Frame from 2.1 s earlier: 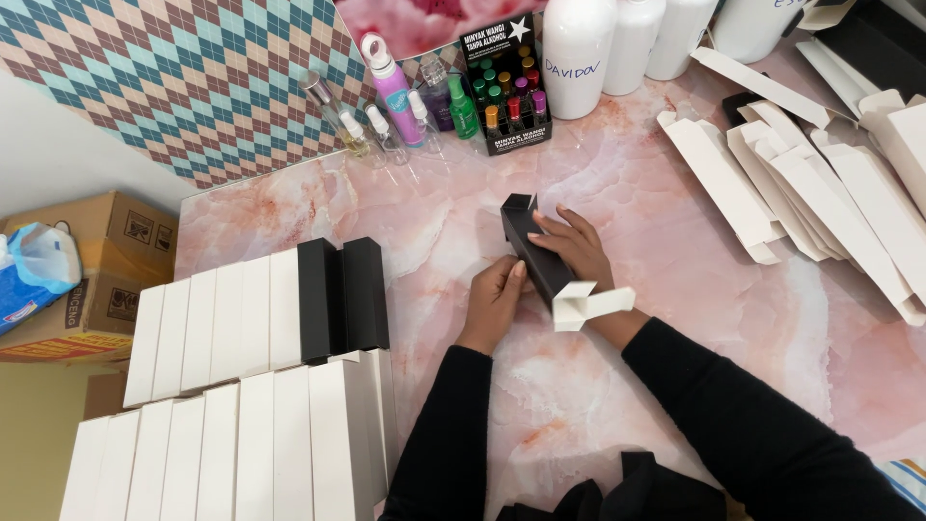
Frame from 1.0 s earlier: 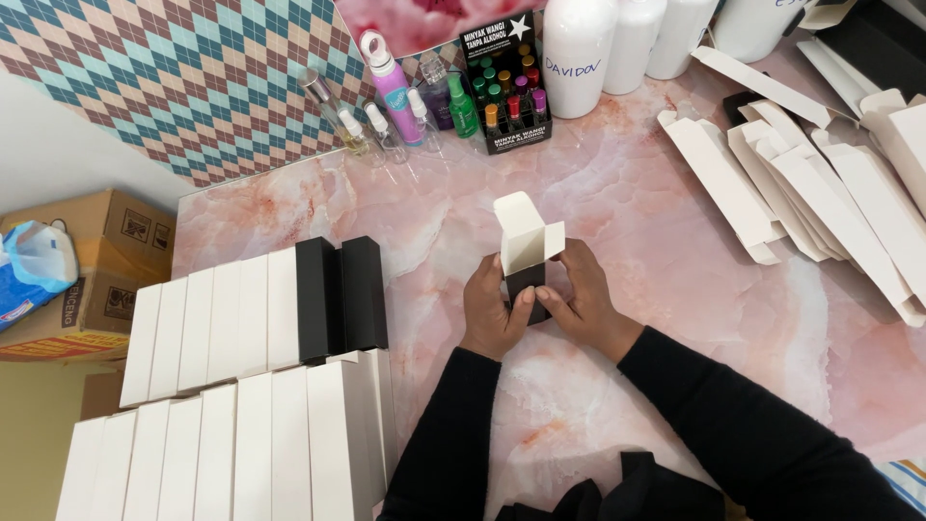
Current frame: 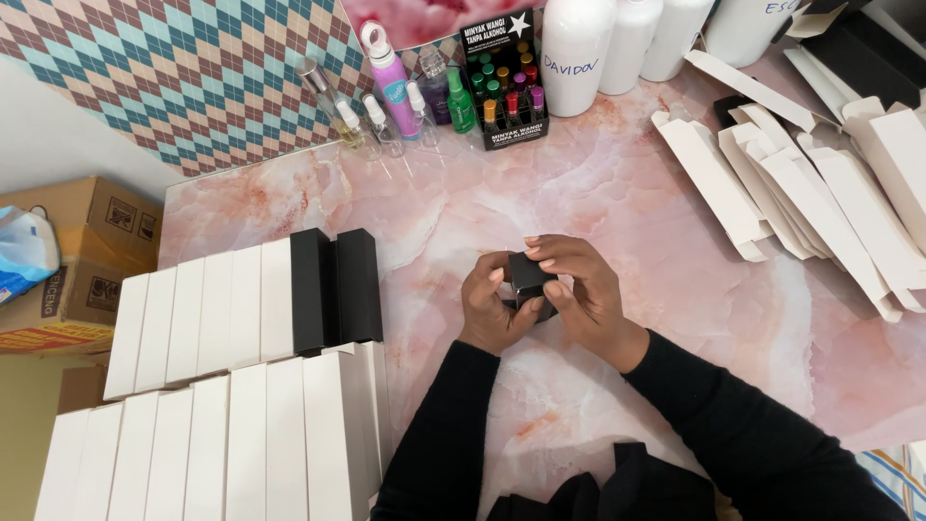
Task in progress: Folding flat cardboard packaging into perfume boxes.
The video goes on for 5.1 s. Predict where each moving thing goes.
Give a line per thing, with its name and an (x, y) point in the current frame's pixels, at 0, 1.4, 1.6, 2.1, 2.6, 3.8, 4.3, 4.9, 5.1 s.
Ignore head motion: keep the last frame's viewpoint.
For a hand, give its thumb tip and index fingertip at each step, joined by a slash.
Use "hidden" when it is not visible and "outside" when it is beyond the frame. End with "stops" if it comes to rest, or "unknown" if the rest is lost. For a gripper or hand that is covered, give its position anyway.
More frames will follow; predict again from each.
black perfume box: (531, 284) (489, 252) (500, 262) (528, 280) (526, 281) (529, 246) (537, 239) (532, 268) (534, 274)
left hand: (539, 302)/(503, 271) (478, 259)/(440, 226) (498, 271)/(487, 232) (534, 302)/(518, 263) (530, 303)/(505, 273) (522, 257)/(519, 223) (501, 246)/(514, 235) (550, 289)/(513, 250) (543, 291)/(517, 261)
right hand: (547, 282)/(543, 265) (511, 306)/(523, 247) (514, 283)/(526, 240) (544, 293)/(534, 263) (532, 289)/(544, 273) (541, 235)/(538, 212) (534, 255)/(540, 217) (559, 268)/(542, 234) (561, 269)/(543, 255)

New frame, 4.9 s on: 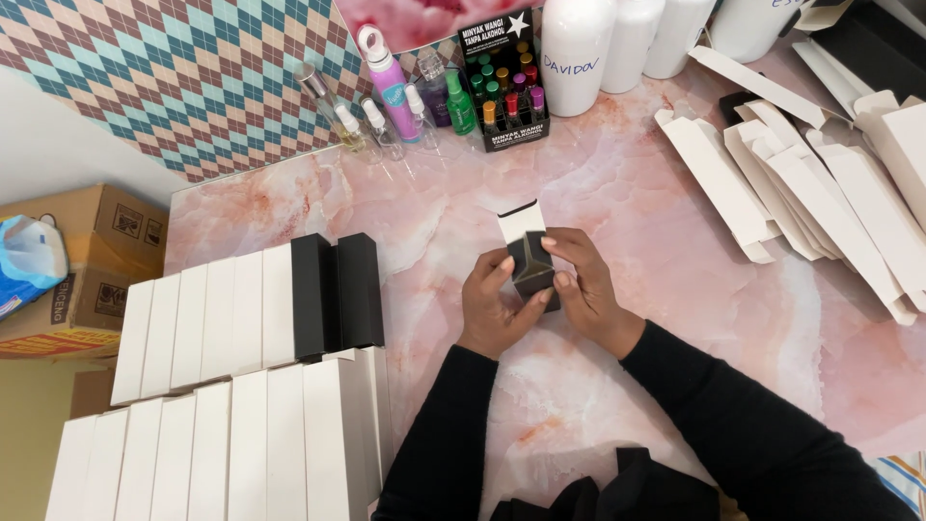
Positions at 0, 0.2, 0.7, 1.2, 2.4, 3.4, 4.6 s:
black perfume box: (531, 272) (532, 278) (529, 276) (522, 274) (551, 277) (545, 277) (367, 263)
left hand: (550, 293)/(512, 254) (542, 296)/(515, 265) (542, 295)/(507, 276) (526, 301)/(516, 279) (566, 362)/(536, 282) (553, 356)/(558, 336) (406, 289)/(409, 276)
right hand: (558, 272)/(540, 238) (559, 274)/(541, 260) (544, 277)/(537, 268) (531, 291)/(525, 276) (566, 215)/(568, 223) (551, 243)/(555, 217) (355, 234)/(365, 205)

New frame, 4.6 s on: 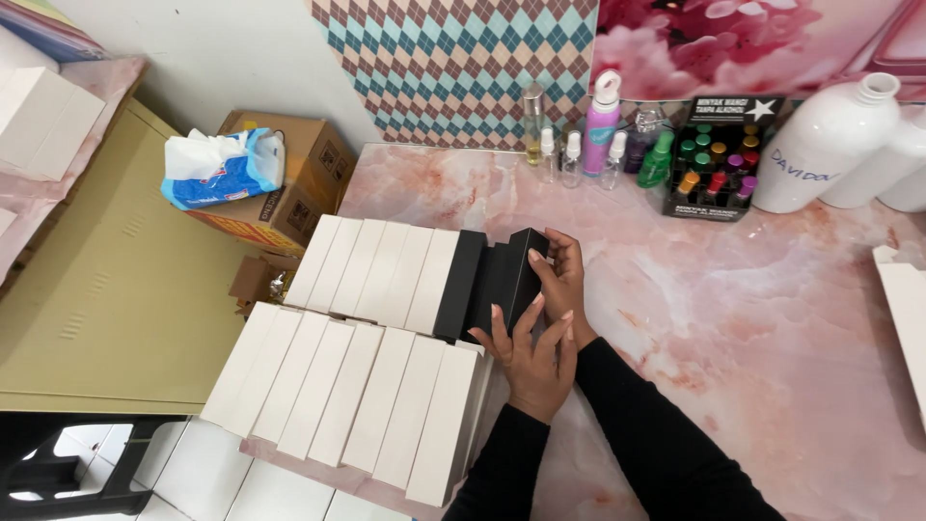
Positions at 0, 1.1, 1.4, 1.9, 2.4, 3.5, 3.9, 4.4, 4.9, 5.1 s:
black perfume box: (521, 278) (491, 286) stops
flat white carton: (906, 318) (906, 318) (906, 318) (906, 318) (906, 318) (906, 318) (886, 323) (783, 364) (644, 413) (645, 416)
left hand: (565, 327)/(576, 318) (571, 320)/(576, 313) (574, 321)/(580, 313) (648, 393)/(646, 357) (722, 506)/(725, 450) outside outside (815, 358)/(794, 301) (670, 400)/(642, 320) (669, 400)/(643, 321)
right hand: (528, 252)/(544, 229) (544, 300)/(542, 287) (511, 311)/(507, 301) (547, 372)/(543, 362) (666, 493)/(660, 462) (886, 416)/(903, 391) (889, 401)/(902, 376) (796, 467)/(791, 447) (680, 426)/(689, 398) (678, 384)/(694, 352)

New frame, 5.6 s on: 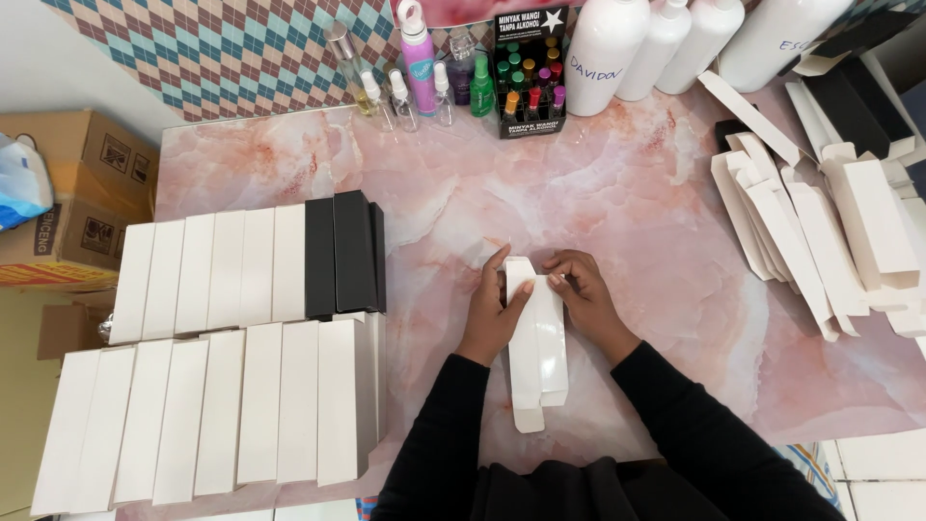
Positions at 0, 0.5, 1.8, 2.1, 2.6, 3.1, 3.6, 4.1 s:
left hand: (528, 283)/(508, 245) (526, 282)/(528, 274) (522, 277)/(498, 239) (522, 280)/(503, 243) (532, 282)/(532, 267) (542, 288)/(529, 271) (532, 284)/(534, 262) (535, 287)/(538, 268)
right hand: (548, 278)/(550, 283) (545, 276)/(548, 279) (545, 277)/(541, 271) (549, 275)/(550, 255) (545, 279)/(549, 254) (550, 273)/(551, 280) (555, 274)/(545, 275) (549, 276)/(548, 266)

